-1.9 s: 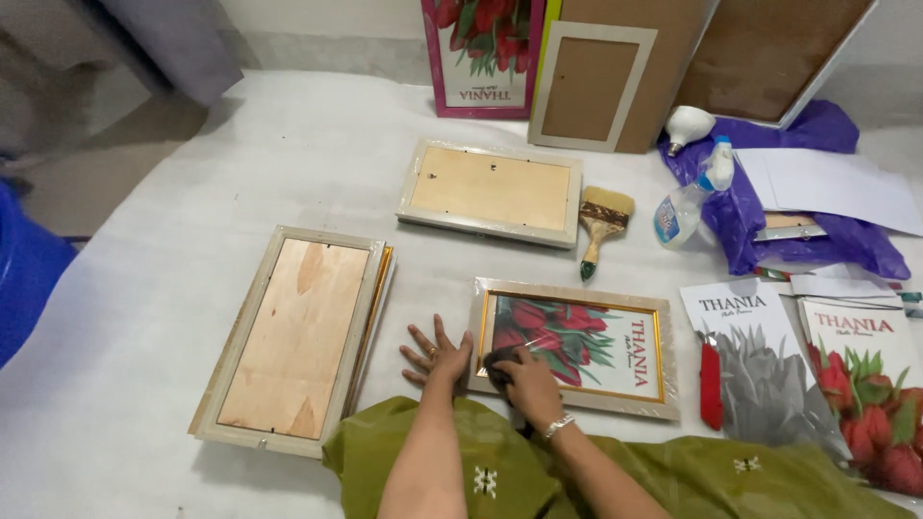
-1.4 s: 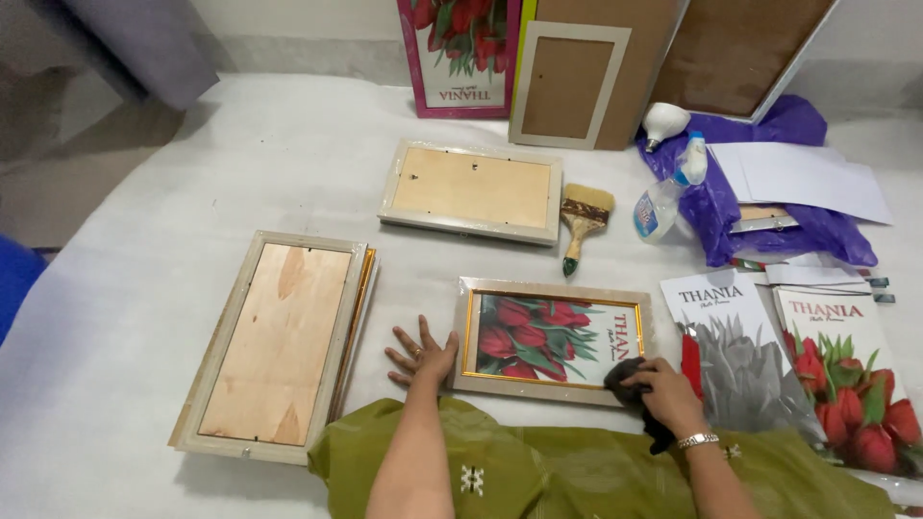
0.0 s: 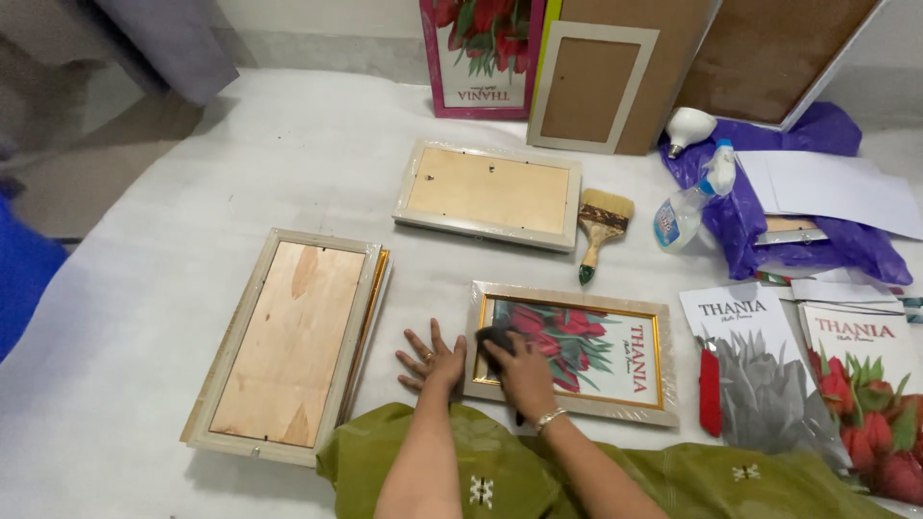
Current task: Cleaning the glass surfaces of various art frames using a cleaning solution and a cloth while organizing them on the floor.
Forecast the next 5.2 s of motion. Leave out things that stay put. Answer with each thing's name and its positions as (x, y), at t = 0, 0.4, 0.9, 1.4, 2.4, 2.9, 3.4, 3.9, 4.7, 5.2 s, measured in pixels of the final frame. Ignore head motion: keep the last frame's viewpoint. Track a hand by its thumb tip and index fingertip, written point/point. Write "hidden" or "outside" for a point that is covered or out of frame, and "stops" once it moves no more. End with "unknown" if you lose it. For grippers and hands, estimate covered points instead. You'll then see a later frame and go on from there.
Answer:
dark cleaning cloth: (496, 347) (628, 345) (523, 325) (571, 310) (530, 309) (639, 349) (483, 347) (594, 359) (619, 389) (508, 380)
right hand: (510, 366)/(491, 341) (615, 360)/(619, 332) (528, 344)/(513, 313) (560, 331)/(566, 302) (527, 332)/(528, 300) (630, 365)/(622, 335) (496, 378)/(482, 338) (581, 382)/(585, 346) (632, 409)/(612, 387) (527, 396)/(501, 375)

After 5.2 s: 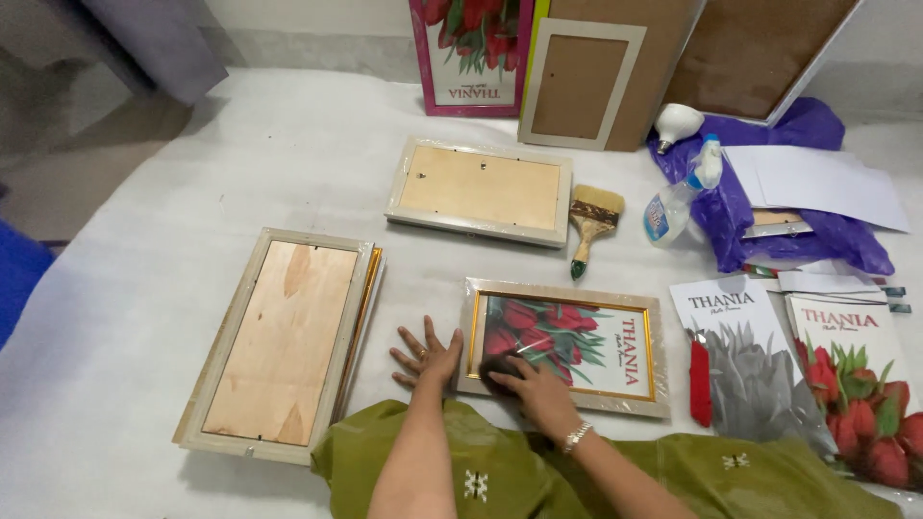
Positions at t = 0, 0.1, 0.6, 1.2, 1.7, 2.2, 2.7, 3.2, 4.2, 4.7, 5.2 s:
dark cleaning cloth: (502, 375) (554, 377) (498, 364) (627, 342) (545, 323) (522, 319) (604, 310) (509, 296) (636, 385) (592, 349) (579, 310)
right hand: (520, 390)/(494, 371) (570, 397)/(547, 374) (504, 386)/(494, 360) (616, 363)/(618, 332) (550, 345)/(536, 313) (521, 339)/(518, 308) (607, 331)/(597, 302) (504, 317)/(502, 287) (660, 403)/(633, 388) (615, 370)/(582, 350) (589, 334)/(568, 307)

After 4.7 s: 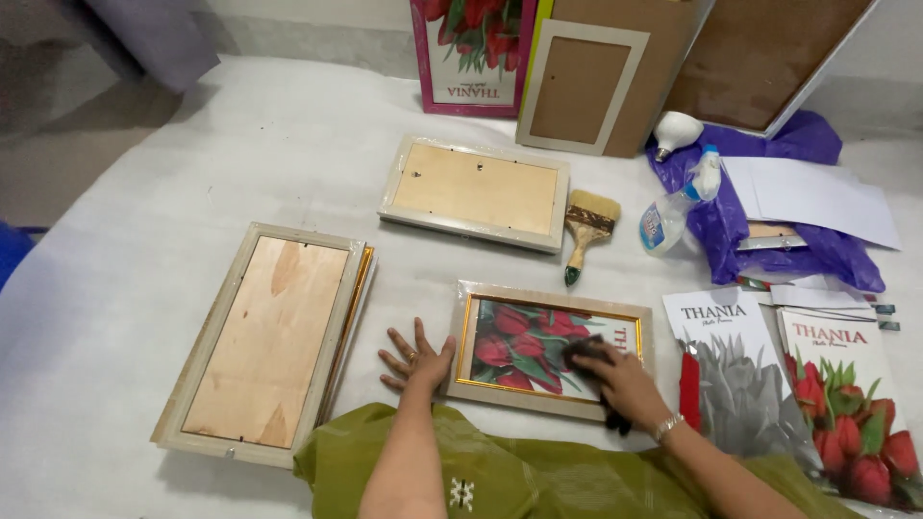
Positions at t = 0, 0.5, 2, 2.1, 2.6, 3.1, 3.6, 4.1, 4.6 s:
dark cleaning cloth: (584, 359) (572, 320) (467, 381) (469, 379) (464, 346) (486, 295) (509, 328) (538, 383) (556, 343)
right hand: (607, 381)/(574, 360) (582, 344)/(561, 316) (482, 399)/(459, 379) (483, 393)/(461, 371) (475, 365)/(459, 337) (496, 311)/(481, 286) (519, 345)/(500, 321) (548, 403)/(527, 372) (570, 364)/(549, 336)

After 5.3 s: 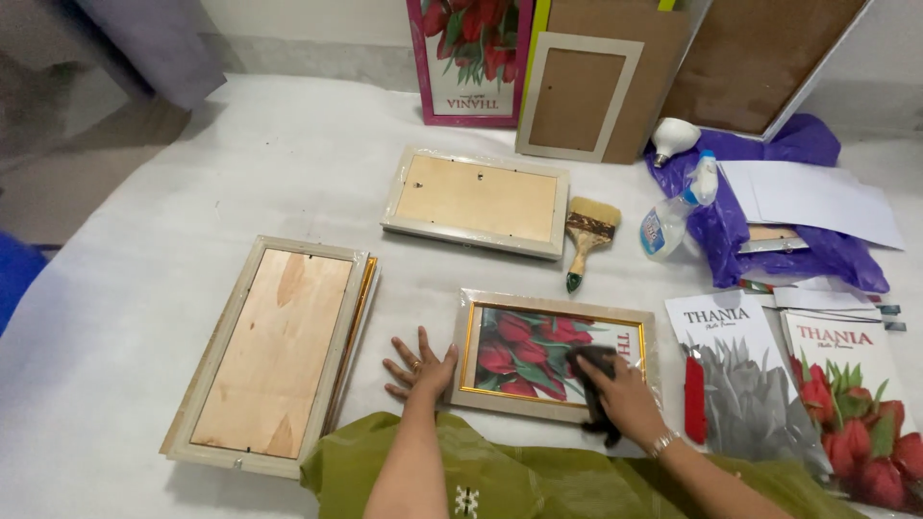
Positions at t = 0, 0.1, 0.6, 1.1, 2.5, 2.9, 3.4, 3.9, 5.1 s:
dark cleaning cloth: (591, 368) (601, 397) (606, 346) (621, 326) (563, 324) (526, 350) (493, 388) (484, 346) (473, 310)
right hand: (602, 386)/(579, 356) (611, 415)/(589, 385) (619, 367)/(597, 335) (636, 337)/(614, 313) (570, 345)/(549, 318) (538, 355)/(512, 346) (511, 394)/(483, 387) (496, 358)/(472, 339) (482, 324)/(468, 297)

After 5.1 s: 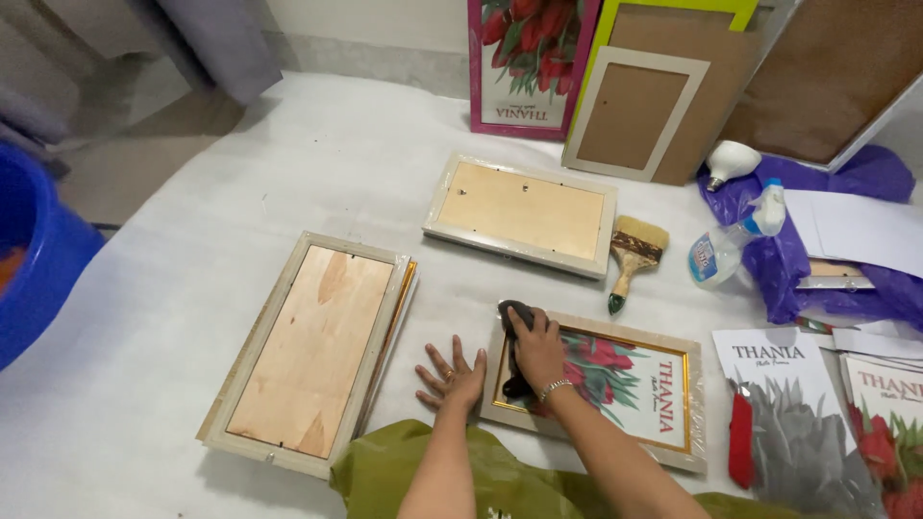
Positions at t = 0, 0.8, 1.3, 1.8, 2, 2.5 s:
dark cleaning cloth: (513, 326) (553, 345) (667, 394) (537, 376) (658, 407) (507, 383)
right hand: (521, 341)/(509, 313) (551, 361)/(553, 327) (665, 410)/(661, 378) (549, 396)/(530, 365) (654, 426)/(640, 390) (521, 406)/(501, 377)

